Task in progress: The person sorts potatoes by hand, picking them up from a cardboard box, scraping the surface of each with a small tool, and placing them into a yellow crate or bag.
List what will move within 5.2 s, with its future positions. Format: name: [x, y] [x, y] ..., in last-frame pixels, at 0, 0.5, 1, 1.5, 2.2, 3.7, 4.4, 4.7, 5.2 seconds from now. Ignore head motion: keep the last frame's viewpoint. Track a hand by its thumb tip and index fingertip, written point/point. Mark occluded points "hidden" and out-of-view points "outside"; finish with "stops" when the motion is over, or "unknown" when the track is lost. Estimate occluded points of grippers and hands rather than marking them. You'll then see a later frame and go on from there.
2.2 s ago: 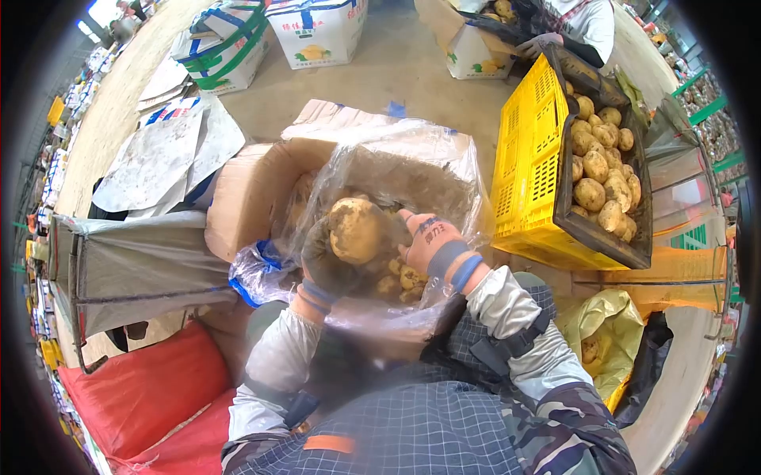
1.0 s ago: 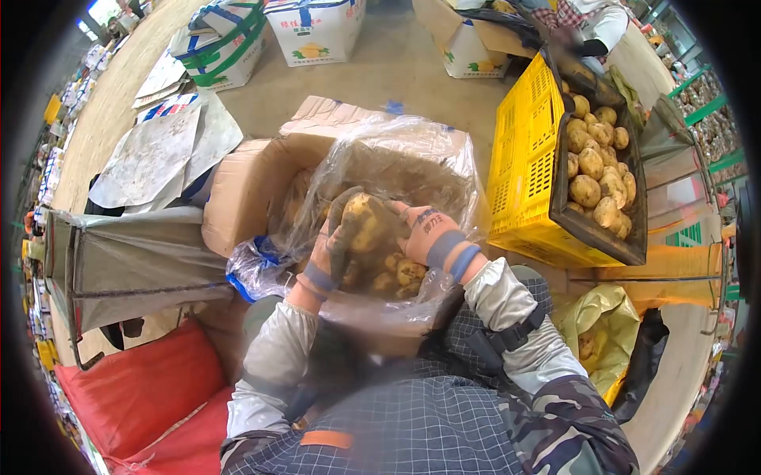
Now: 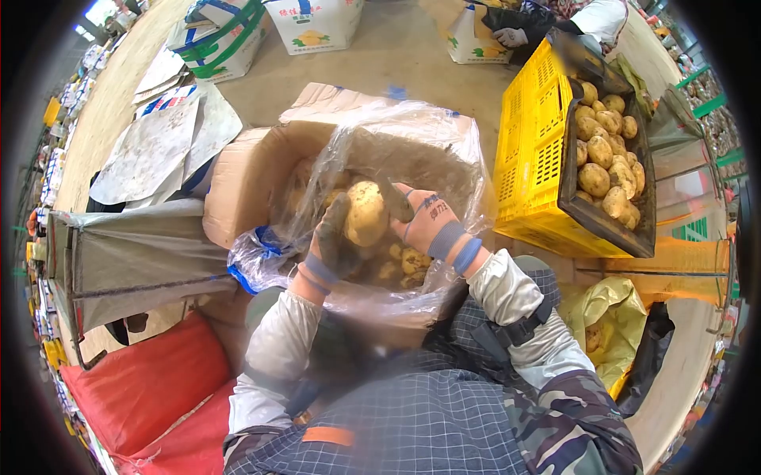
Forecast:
small knife with wooden handle: [434, 216] [437, 220] [423, 217] [422, 210] hidden hidden [620, 189] [646, 237] [618, 201]
large muddy yellow potato: [365, 213] [357, 208] [360, 206] [359, 198] [362, 206] [386, 195] [628, 167] hidden hidden
left hand: [340, 199]/[371, 196] [335, 188]/[362, 193] [359, 215]/[355, 186] [349, 202]/[358, 184] [384, 227]/[355, 175] [358, 208]/[355, 180] [346, 207]/[347, 193] [360, 202]/[361, 187] [379, 220]/[380, 205]
right hand: [391, 220]/[392, 186] [405, 231]/[400, 207] [392, 216]/[394, 183] [403, 233]/[402, 203] [396, 215]/[404, 184] [415, 198]/[400, 186] [638, 153]/[631, 149] [649, 205]/[645, 208] [617, 197]/[621, 182]

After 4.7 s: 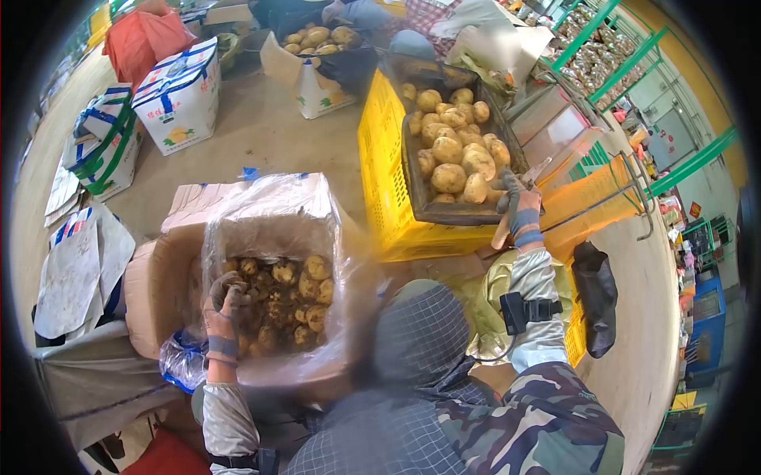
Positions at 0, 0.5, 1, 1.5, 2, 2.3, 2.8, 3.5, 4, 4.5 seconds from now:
small knife with wooden handle: [514, 204] [474, 186] [473, 172] [359, 260] hidden hidden hidden [270, 278] [292, 281] [300, 285]
oval yellow potato: hidden hidden hidden hidden hidden [272, 277] [259, 301] [229, 281] [231, 283] [238, 282]
left hand: [235, 287]/[233, 274] [257, 297]/[254, 283] [260, 301]/[253, 286] [268, 294]/[258, 278] [298, 273]/[293, 265] [267, 266]/[270, 260] [245, 311]/[234, 285] [225, 296]/[219, 271] [232, 294]/[220, 269] [244, 296]/[221, 264]
right hand: [503, 175]/[502, 179] [470, 184]/[472, 168] [472, 169]/[483, 157] [324, 247]/[322, 233] [304, 242]/[298, 228] [297, 260]/[296, 236] [261, 329]/[246, 275] [258, 289]/[259, 259] [279, 292]/[273, 260] [268, 277]/[260, 261]

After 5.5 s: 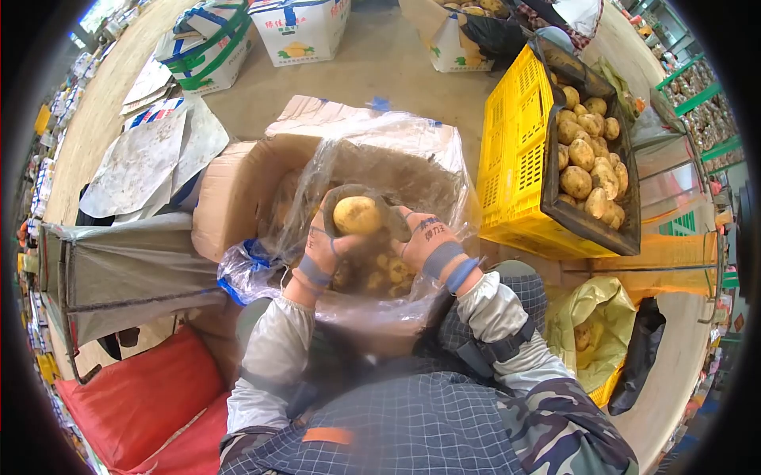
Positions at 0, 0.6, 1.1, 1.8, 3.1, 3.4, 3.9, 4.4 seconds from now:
small knife with wooden handle: [422, 243] [536, 229] [569, 221] [500, 234] hidden [431, 252] [426, 262] [419, 235]
oval yellow potato: [358, 216] [546, 154] hidden hidden hidden hidden hidden hidden
round yellow potato: hidden hidden hidden hidden [349, 228] [358, 231] [381, 216] [353, 222]
left hand: [370, 237]/[362, 193] [366, 211]/[374, 206] [423, 259]/[401, 242] [402, 257]/[387, 230] [365, 256]/[345, 206] [374, 257]/[359, 211] [348, 236]/[348, 204] [356, 244]/[361, 210]
right hand: [392, 239]/[401, 204] [568, 171]/[544, 167] [589, 177]/[566, 163] [476, 223]/[469, 209] [382, 254]/[385, 214] [393, 260]/[392, 215] [409, 228]/[390, 210] [395, 233]/[399, 214]

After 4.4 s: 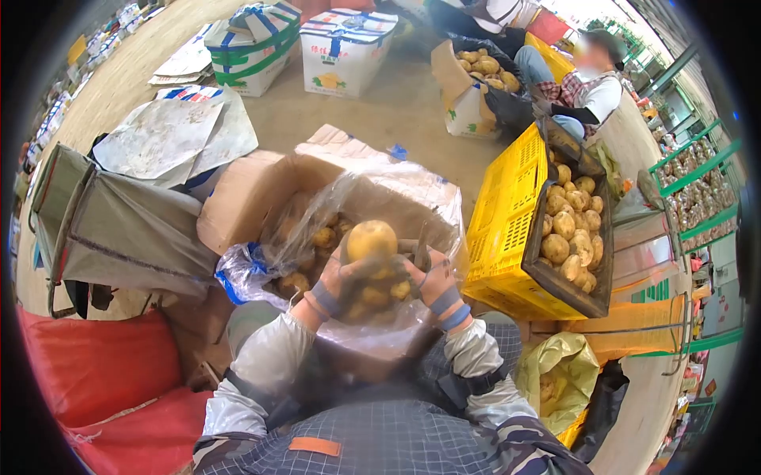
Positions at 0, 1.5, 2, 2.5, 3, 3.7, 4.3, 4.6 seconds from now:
small knife with wooden handle: [420, 267] [433, 293] [438, 288] [432, 289] [428, 283] [423, 273] [535, 258] [491, 263]
round yellow potato: [371, 243] [375, 254] [375, 254] [376, 268] [374, 250] [373, 249] [567, 230] hidden
left hand: [373, 261]/[378, 236] [386, 268]/[387, 250] [384, 261]/[388, 246] [366, 246]/[390, 250] [377, 271]/[378, 238] [374, 265]/[371, 229] [391, 282]/[386, 264] [406, 287]/[412, 270]
right hand: [401, 262]/[406, 247] [394, 287]/[403, 259] [396, 282]/[407, 262] [396, 281]/[407, 267] [407, 275]/[418, 252] [397, 256]/[399, 245] [565, 215]/[549, 201] [495, 226]/[479, 227]

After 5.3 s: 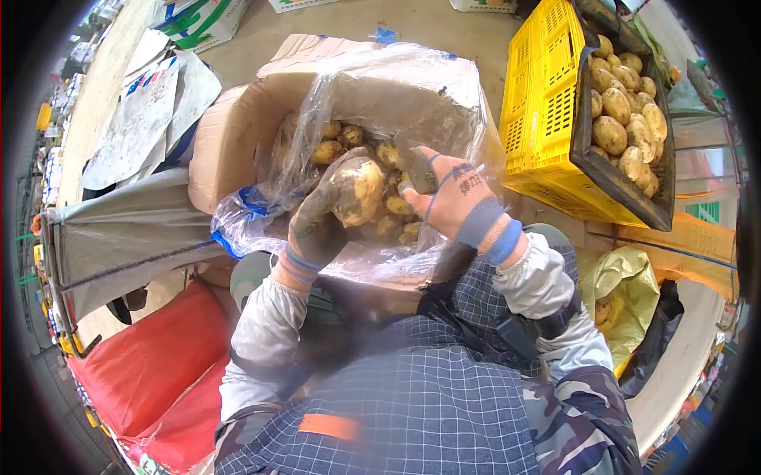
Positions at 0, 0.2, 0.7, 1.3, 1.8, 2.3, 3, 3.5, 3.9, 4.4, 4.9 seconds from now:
small knife with wooden handle: [430, 190] [429, 194] [442, 194] [443, 183] [428, 187] [453, 190] [496, 212] [536, 185] [542, 208] [659, 301] [631, 365]
blemished yellow potato: [358, 191] [359, 193] [357, 174] [350, 168] [339, 161] [315, 171] [482, 138] [521, 133] [544, 138] [686, 239] [656, 334]
left hand: [336, 196]/[358, 162] [338, 209]/[365, 157] [352, 199]/[357, 145] [348, 173]/[352, 139] [325, 166]/[346, 139] [324, 185]/[305, 150] [350, 173]/[355, 165] [438, 183]/[434, 162] [415, 205]/[418, 186] [408, 209]/[413, 188] [360, 191]/[381, 182]
right hand: [406, 193]/[424, 151] [399, 193]/[413, 154] [393, 202]/[393, 165] [402, 181]/[401, 166] [387, 202]/[386, 181] [415, 197]/[424, 177] [491, 143]/[472, 138] [543, 140]/[511, 131] [560, 143]/[531, 133] [686, 256]/[679, 235] [661, 346]/[656, 332]

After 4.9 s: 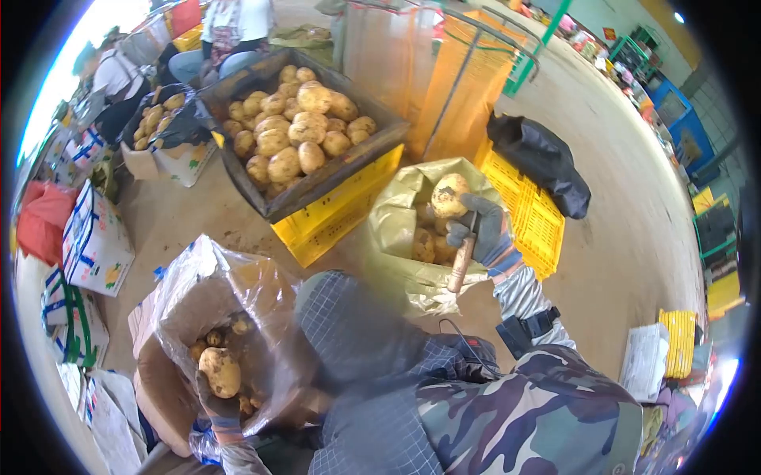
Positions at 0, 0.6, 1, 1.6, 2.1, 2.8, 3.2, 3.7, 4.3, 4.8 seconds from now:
small knife with wooden handle: [470, 240] [202, 456] hidden hidden hidden hidden hidden [221, 337] [221, 328] [214, 332]
blemished yellow potato: [451, 197] outside hidden hidden hidden hidden hidden hidden hidden hidden
broad mud-spotted yellow potato: [220, 372] [203, 389] [192, 370] [179, 389] [199, 369] [198, 370] [177, 376] stops
left hand: [201, 376]/[212, 360] [178, 389]/[180, 375] [175, 384]/[176, 369] [156, 391]/[170, 364] [192, 369]/[185, 353] [184, 373]/[185, 357] [161, 385]/[166, 358] [191, 374]/[173, 368] [180, 379]/[167, 369] [182, 377]/[169, 369]
right hand: [467, 194]/[451, 195] outside unknown

